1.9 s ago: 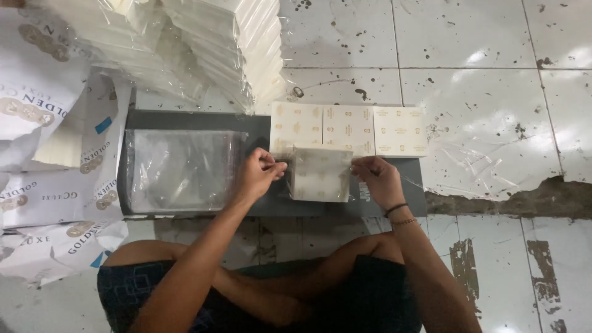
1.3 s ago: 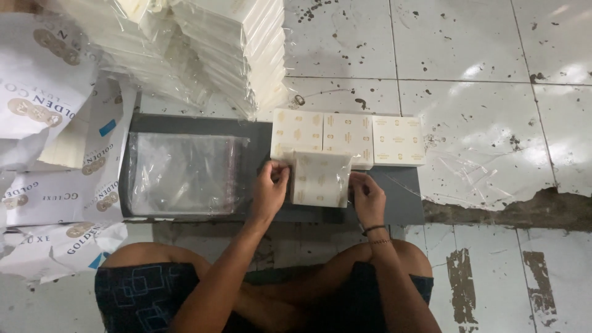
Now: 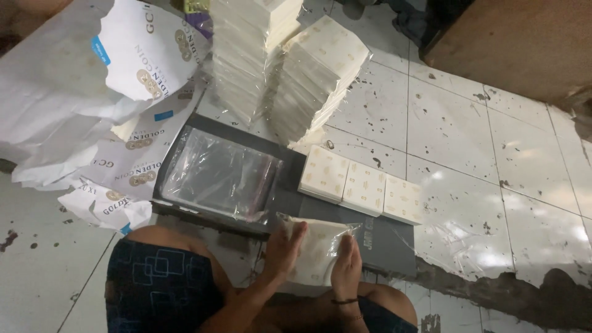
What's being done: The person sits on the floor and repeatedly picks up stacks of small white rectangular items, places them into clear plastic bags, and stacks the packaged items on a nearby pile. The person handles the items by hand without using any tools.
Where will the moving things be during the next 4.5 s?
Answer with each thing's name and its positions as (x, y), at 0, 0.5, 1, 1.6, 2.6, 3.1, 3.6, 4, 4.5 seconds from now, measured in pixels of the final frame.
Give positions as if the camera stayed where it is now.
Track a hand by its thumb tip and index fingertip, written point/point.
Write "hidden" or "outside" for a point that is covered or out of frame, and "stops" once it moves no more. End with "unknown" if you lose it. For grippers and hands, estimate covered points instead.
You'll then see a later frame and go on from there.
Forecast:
bagged stack of white printed papers: (317, 250) (312, 247) (297, 187) (341, 36) stops
clear plastic bag: hidden hidden hidden hidden (227, 179) (227, 179) (233, 178) (247, 181) (302, 167)
left hand: (304, 223)/(296, 251) (296, 219)/(293, 238) (249, 172)/(278, 172) (232, 166)/(234, 161) (255, 196)/(235, 163) (254, 188)/(237, 166) (255, 183)/(238, 165) (255, 180)/(241, 163) (253, 184)/(237, 165)
right hand: (351, 237)/(334, 239) (348, 228)/(329, 236) (317, 203)/(309, 205) (360, 36)/(358, 68) (307, 160)/(302, 171) (265, 192)/(282, 186) (269, 186)/(275, 187) (275, 181)/(275, 181) (325, 188)/(320, 179)

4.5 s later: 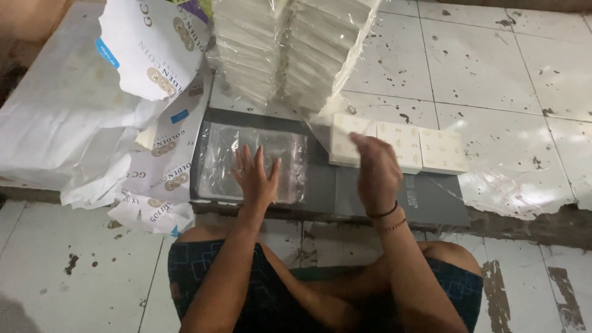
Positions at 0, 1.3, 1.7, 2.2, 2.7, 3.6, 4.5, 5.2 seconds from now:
stack of white printed papers: (352, 138) (352, 138) (352, 138) (356, 132) (369, 156) (398, 179) (392, 180) (393, 185)
clear plastic bag: (331, 130) (274, 158) stops
left hand: (280, 162)/(260, 147) (339, 116)/(320, 127) (349, 122)/(319, 131) (367, 130)/(338, 129) (387, 148)/(354, 146) (406, 185)/(384, 160) (395, 193)/(382, 159) (388, 196)/(382, 177)
right hand: (362, 145)/(354, 136) (358, 162)/(358, 152) (356, 164)/(356, 153) (354, 165)/(359, 152) (376, 165)/(374, 158) (404, 196)/(417, 169) (391, 199)/(402, 171) (406, 199)/(398, 178)

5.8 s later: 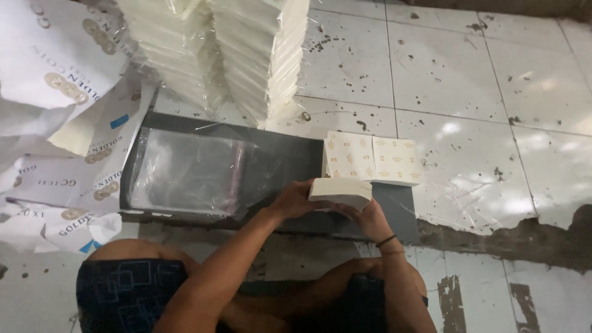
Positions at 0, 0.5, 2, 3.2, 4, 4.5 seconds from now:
stack of white printed papers: (340, 192) (310, 231) (308, 211) (285, 217) (300, 204) (295, 200)
clear plastic bag: (217, 173) (217, 173) (219, 170) (243, 165) (256, 173) (277, 182)
left hand: (333, 204)/(328, 182) (301, 223)/(301, 215) (256, 191)/(241, 178) (265, 187)/(264, 181) (262, 206)/(262, 206) (292, 215)/(291, 213)
right hand: (339, 205)/(350, 184) (309, 232)/(316, 215) (312, 227)/(332, 202) (292, 222)/(302, 198) (307, 214)/(319, 199) (303, 216)/(318, 200)

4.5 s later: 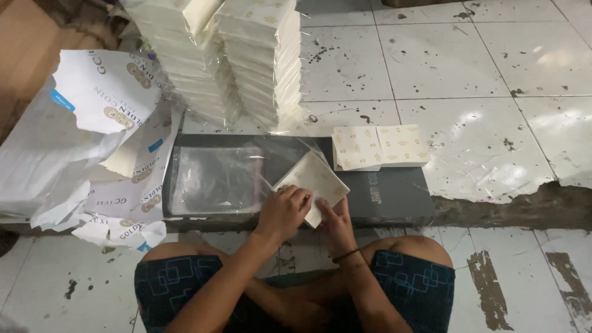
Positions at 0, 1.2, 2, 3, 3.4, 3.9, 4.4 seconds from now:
stack of white printed papers: (313, 187) (313, 192) (311, 204) (323, 179) (324, 181) (323, 185) (319, 183)
clear plastic bag: (294, 171) (306, 183) (315, 196) (322, 171) (323, 171) (323, 179) (317, 175)
left hand: (310, 198)/(309, 196) (311, 192)/(294, 198) (269, 166)/(266, 155) (291, 189)/(254, 165) (304, 191)/(303, 171) (310, 190)/(301, 178) (293, 169)/(297, 170)
right hand: (321, 198)/(333, 185) (324, 216)/(333, 191) (329, 223)/(327, 198) (322, 200)/(322, 182) (332, 194)/(336, 163) (341, 193)/(348, 168) (351, 169)/(347, 171)

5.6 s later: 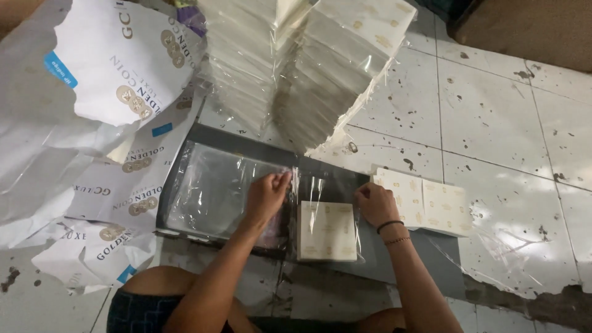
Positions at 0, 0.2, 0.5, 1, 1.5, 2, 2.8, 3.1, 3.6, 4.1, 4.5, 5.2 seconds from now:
clear plastic bag: (326, 218) (328, 219) (328, 220) (327, 222) (330, 221) (329, 218) (329, 221) (329, 219) (325, 218) (328, 222) (327, 221) (329, 231)
left hand: (292, 176)/(286, 185) (296, 178)/(293, 180) (296, 180)/(294, 181) (297, 175)/(295, 174) (296, 178)/(294, 177) (300, 173)/(297, 173) (297, 177)/(296, 177) (298, 175)/(298, 178) (292, 182)/(291, 179) (294, 192)/(292, 187) (291, 195)/(293, 191) (295, 208)/(282, 200)
right hand: (358, 194)/(358, 193) (363, 197)/(363, 198) (365, 197)/(370, 198) (304, 171)/(306, 176) (356, 171)/(357, 165) (392, 188)/(392, 183) (421, 176)/(422, 174) outside (359, 194)/(361, 193) (364, 200)/(363, 199) (366, 202)/(361, 202) (365, 222)/(363, 216)

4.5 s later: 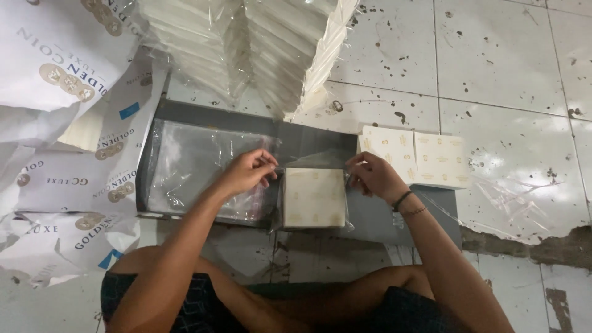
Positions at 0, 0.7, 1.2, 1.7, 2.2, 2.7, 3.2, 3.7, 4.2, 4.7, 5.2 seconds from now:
stack of white printed papers: (314, 197) (317, 202) (317, 203) (314, 200) (336, 210) (347, 211) (352, 206) (317, 193) outside outside hidden
clear plastic bag: (314, 191) (316, 201) (317, 202) (314, 199) (337, 208) (347, 209) (353, 205) (318, 188) outside outside hidden
left hand: (272, 168)/(275, 164) (278, 181)/(265, 175) (282, 187)/(271, 182) (293, 196)/(289, 198) (313, 220)/(304, 200) (325, 226)/(327, 188) (334, 221)/(330, 194) (295, 198)/(299, 187) (232, 195)/(236, 178) (272, 195)/(250, 173) (257, 193)/(253, 180)
right hand: (353, 167)/(349, 168) (352, 189)/(352, 182) (347, 196)/(346, 189) (336, 195)/(342, 195) (367, 217)/(369, 205) (356, 221)/(364, 195) (358, 220)/(358, 215) (332, 230)/(322, 210) outside/(400, 39) outside (282, 193)/(286, 186)

